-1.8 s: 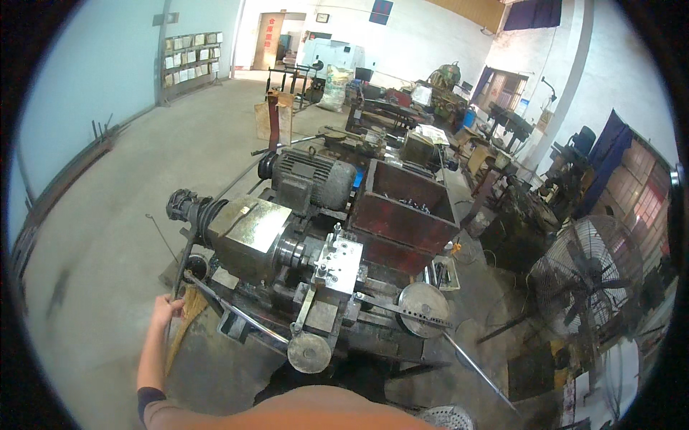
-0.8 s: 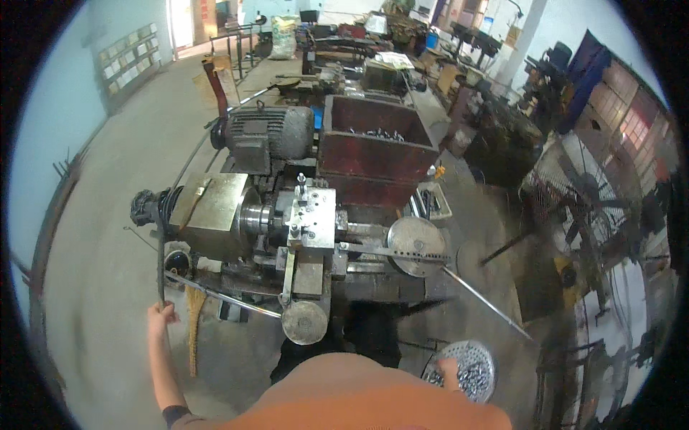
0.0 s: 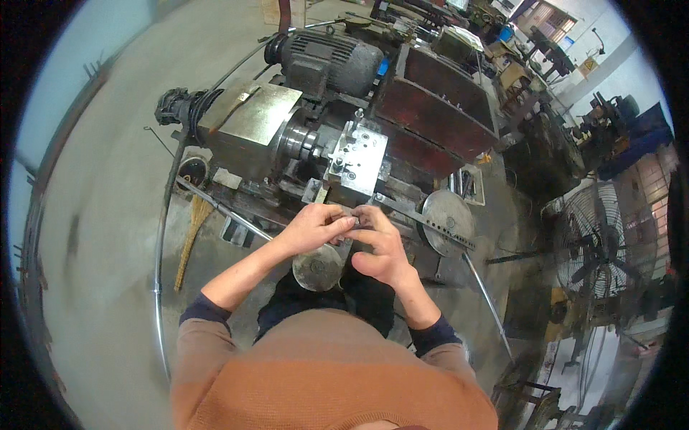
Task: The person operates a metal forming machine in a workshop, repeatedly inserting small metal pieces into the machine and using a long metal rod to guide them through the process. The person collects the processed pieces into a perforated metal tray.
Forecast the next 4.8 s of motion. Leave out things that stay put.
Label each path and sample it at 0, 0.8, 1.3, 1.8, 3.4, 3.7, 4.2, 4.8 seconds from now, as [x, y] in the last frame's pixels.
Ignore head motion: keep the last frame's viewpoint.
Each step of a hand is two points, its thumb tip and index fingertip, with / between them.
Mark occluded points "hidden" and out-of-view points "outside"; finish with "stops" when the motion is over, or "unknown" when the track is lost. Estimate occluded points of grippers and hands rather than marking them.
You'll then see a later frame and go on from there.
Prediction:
long curved metal clamping lever: [160, 236] [161, 235] [125, 209] [138, 212] stops
small steel hex nut: [353, 220] [313, 150] [316, 147] stops
left hand: [353, 221]/[346, 232] [171, 271]/[160, 273] [110, 238]/[109, 237] [233, 240]/[227, 229] [205, 190]/[202, 192] [207, 217]/[205, 217] [241, 234]/[232, 231] [189, 234]/[186, 230]
right hand: [359, 255]/[346, 234] [321, 157]/[324, 155] [323, 149]/[330, 150] [422, 194]/[420, 188] [480, 310]/[488, 306] [456, 296]/[477, 288] [399, 305]/[401, 295] [367, 199]/[365, 180]

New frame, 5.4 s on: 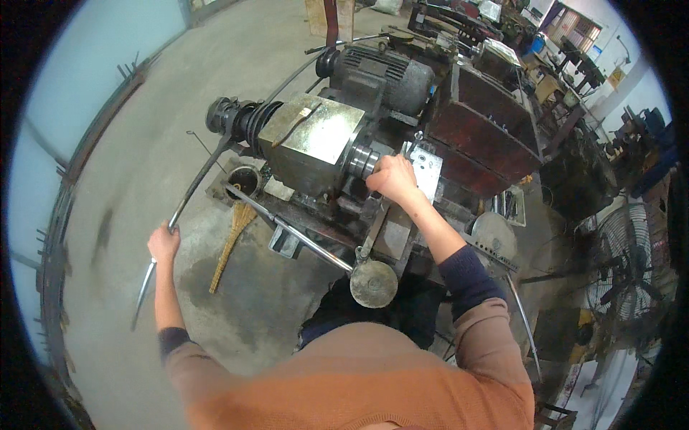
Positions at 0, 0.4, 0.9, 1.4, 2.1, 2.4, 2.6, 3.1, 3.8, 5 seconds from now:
long curved metal clamping lever: [178, 213] [191, 224] [213, 217] [220, 202] [196, 201] [193, 212] [198, 209] [194, 223] [215, 226] [171, 210]
small steel hex nut: [378, 167] [374, 165] [380, 168] [492, 115] hidden hidden hidden hidden hidden hidden
small steel hex nut: hidden hidden hidden hidden hidden hidden hidden [437, 367] [415, 182] [381, 163]
left hand: [178, 227]/[169, 228] [187, 238]/[180, 240] [214, 250]/[206, 248] [221, 233]/[221, 233] [201, 220]/[202, 210] [201, 217]/[204, 211] [206, 216]/[209, 211] [206, 219]/[208, 215] [223, 240]/[216, 233] [154, 235]/[152, 233]
right hand: [377, 181]/[379, 175] [375, 180]/[377, 173] [386, 176]/[391, 172] [486, 122]/[489, 110] [469, 371]/[471, 368] [445, 374]/[445, 374] [445, 371]/[445, 371] [441, 370]/[441, 372] [425, 215]/[417, 192] [380, 169]/[385, 166]

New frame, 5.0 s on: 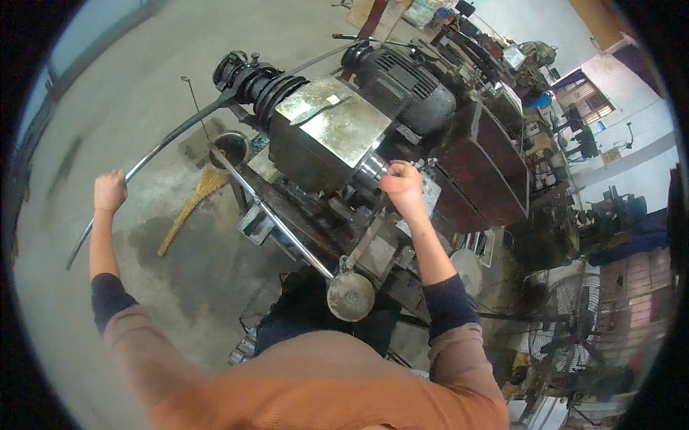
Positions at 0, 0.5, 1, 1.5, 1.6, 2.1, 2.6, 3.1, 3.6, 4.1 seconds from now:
long curved metal clamping lever: [145, 160] [157, 176] stops
steel feed lever with large disc: [475, 354] [475, 354] [473, 355] [432, 360] [433, 361] [438, 361] [478, 354] stops
left hand: [120, 184]/[119, 181] [239, 222]/[234, 209] [235, 208]/[237, 198] [241, 167]/[239, 168] [239, 169]/[237, 167] [232, 168]/[229, 173] [221, 177]/[221, 184] [251, 219]/[246, 217] [241, 220]/[238, 213] [156, 193]/[145, 194]
right hand: [384, 181]/[388, 178] [454, 266]/[455, 259] [463, 358]/[473, 354] [417, 377]/[418, 376] [414, 376]/[417, 375] [424, 374]/[430, 373] [459, 343]/[477, 342] [403, 342]/[407, 337] [437, 268]/[441, 254] [378, 187]/[379, 184]

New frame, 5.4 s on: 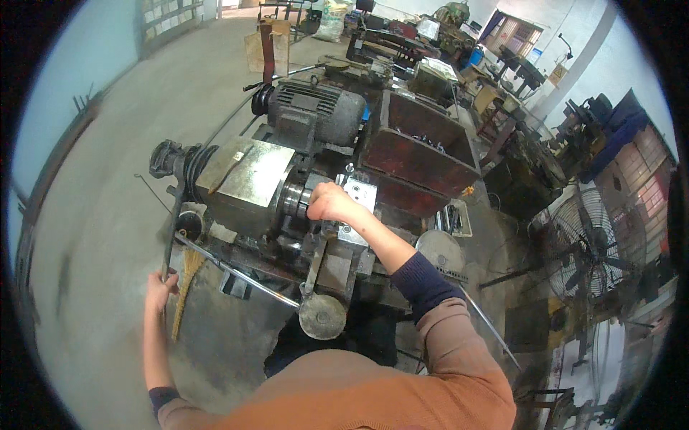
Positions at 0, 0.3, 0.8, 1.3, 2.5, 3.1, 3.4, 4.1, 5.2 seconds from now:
long curved metal clamping lever: [168, 256] [168, 252] [169, 254] [152, 260] [162, 254] [167, 294] [165, 291] [127, 270] [138, 275]
steel feed lever with large disc: [492, 326] [492, 326] [492, 326] [492, 326] [492, 326] [492, 326] hidden hidden [477, 333]
small steel hex nut: [312, 203] [314, 205] [417, 141] hidden hidden hidden hidden hidden hidden
small steel hex nut: hidden hidden hidden hidden [451, 366] [317, 203] [309, 204] [315, 199] [317, 207]
left hand: [174, 278]/[174, 276] [174, 278]/[174, 277] [177, 279]/[177, 278] [163, 266]/[164, 260] [167, 262]/[163, 270] [175, 321]/[162, 314] [175, 324]/[163, 321] [118, 291]/[116, 287] [186, 247]/[187, 249]
right hand: [317, 209]/[318, 207] [320, 210]/[320, 207] [415, 156]/[416, 145] [478, 300]/[480, 289] [445, 366]/[444, 365] [326, 223]/[325, 215] [315, 218]/[314, 212] [317, 210]/[321, 205] [472, 342]/[478, 341]

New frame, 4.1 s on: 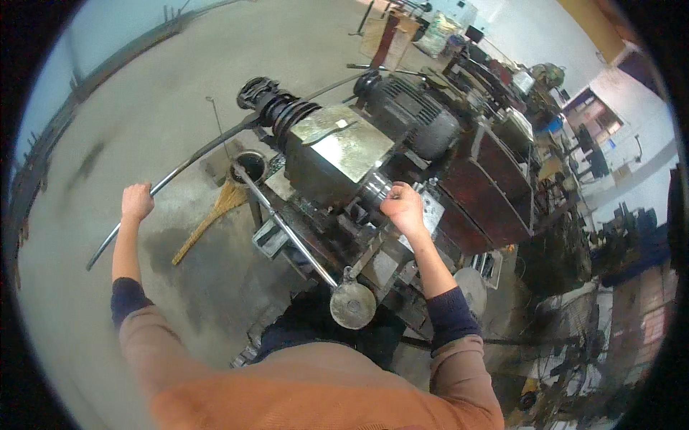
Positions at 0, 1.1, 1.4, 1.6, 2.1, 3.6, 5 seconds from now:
long curved metal clamping lever: [167, 180] [179, 189] [179, 189] [179, 189] [179, 189] [179, 189] [225, 202]
steel feed lever with large disc: hidden [463, 376] [437, 377] [434, 377] [454, 378] [477, 374] [477, 374]
small steel hex nut: [391, 195] [389, 202] [389, 202] [389, 202] [389, 202] [389, 202] [395, 214]
left hand: [146, 196]/[146, 191] [237, 184]/[236, 186] [255, 185]/[252, 185] [261, 187]/[259, 184] [250, 189]/[247, 192] [242, 235]/[241, 227] [241, 219]/[234, 209]
right hand: [387, 205]/[391, 202] [453, 383]/[458, 385] [421, 390]/[420, 389] [416, 389]/[417, 389] [444, 385]/[451, 386] [420, 253]/[421, 234] [394, 240]/[392, 224]

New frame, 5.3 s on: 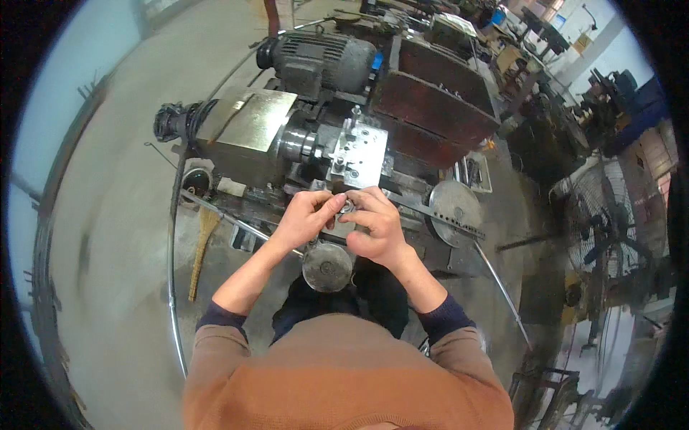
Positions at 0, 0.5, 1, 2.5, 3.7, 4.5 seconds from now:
small steel hex nut: [348, 204] [356, 213] [362, 199] hidden hidden hidden
small steel hex nut: hidden hidden hidden hidden [456, 322] [325, 146]
left hand: [342, 200]/[335, 214] [346, 203]/[350, 231] [330, 196]/[331, 216] [281, 218]/[284, 214] [288, 214]/[288, 208] [170, 281]/[162, 269]
right hand: [353, 235]/[345, 217] [364, 243]/[353, 224] [374, 229]/[357, 210] [419, 325]/[426, 320] [454, 326]/[451, 320] [333, 166]/[333, 160]

